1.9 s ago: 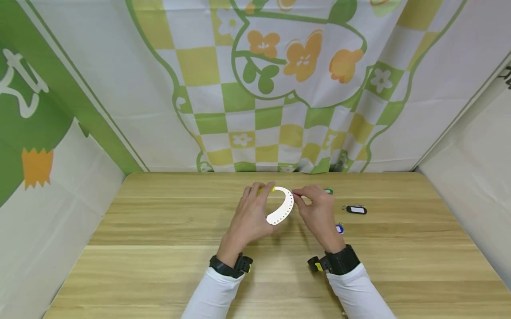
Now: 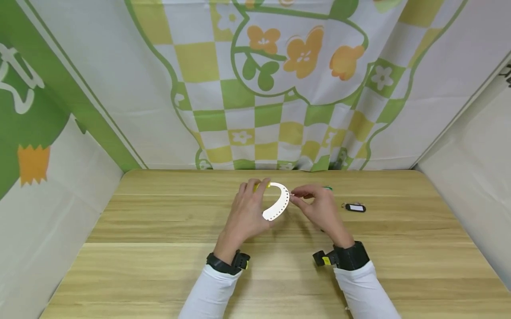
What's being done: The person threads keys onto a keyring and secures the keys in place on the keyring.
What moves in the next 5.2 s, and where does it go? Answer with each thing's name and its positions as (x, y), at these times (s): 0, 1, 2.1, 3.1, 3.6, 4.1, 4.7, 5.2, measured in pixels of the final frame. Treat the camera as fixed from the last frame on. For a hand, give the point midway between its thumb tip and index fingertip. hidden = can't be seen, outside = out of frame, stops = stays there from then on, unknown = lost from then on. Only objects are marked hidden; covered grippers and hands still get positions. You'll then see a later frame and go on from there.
key with blue tag: hidden hidden (315, 209) (306, 203) (308, 202) (308, 204) (298, 213) (296, 215)
right hand: (283, 194) (312, 225) (308, 195) (301, 190) (300, 189) (300, 190) (292, 199) (289, 202)

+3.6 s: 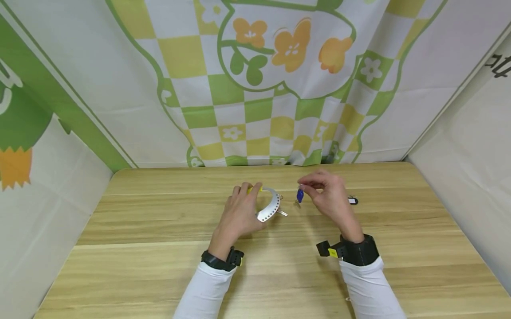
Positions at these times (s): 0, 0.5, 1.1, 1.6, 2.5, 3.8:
key with blue tag: (299, 197) (299, 199) (290, 208) (288, 211) stops
right hand: (292, 185) (292, 185) (284, 195) (282, 198) stops

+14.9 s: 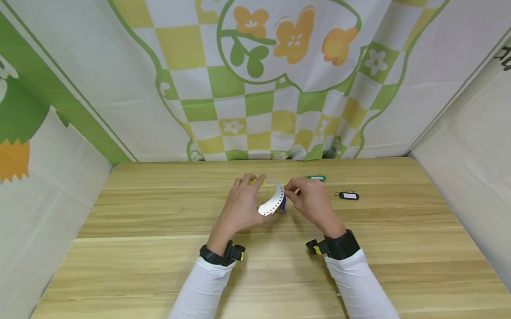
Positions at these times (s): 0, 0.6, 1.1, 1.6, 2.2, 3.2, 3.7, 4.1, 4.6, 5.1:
key with blue tag: (283, 204) (285, 207) (288, 199) (289, 193) (287, 196) (288, 196) (289, 196) (290, 191) (289, 190) (288, 187)
right hand: (277, 191) (277, 192) (279, 184) (282, 181) (282, 184) (281, 181) stops

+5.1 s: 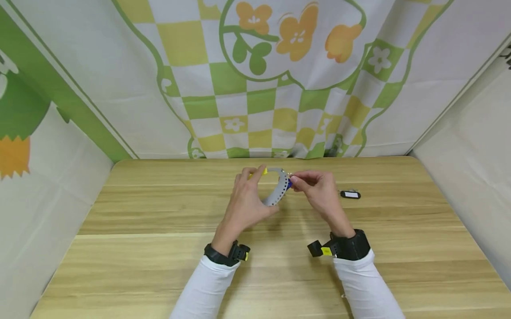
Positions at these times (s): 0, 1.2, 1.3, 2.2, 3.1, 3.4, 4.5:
key with blue tag: (290, 185) (285, 190) (286, 190) (290, 195) (292, 186) (292, 188) (290, 197)

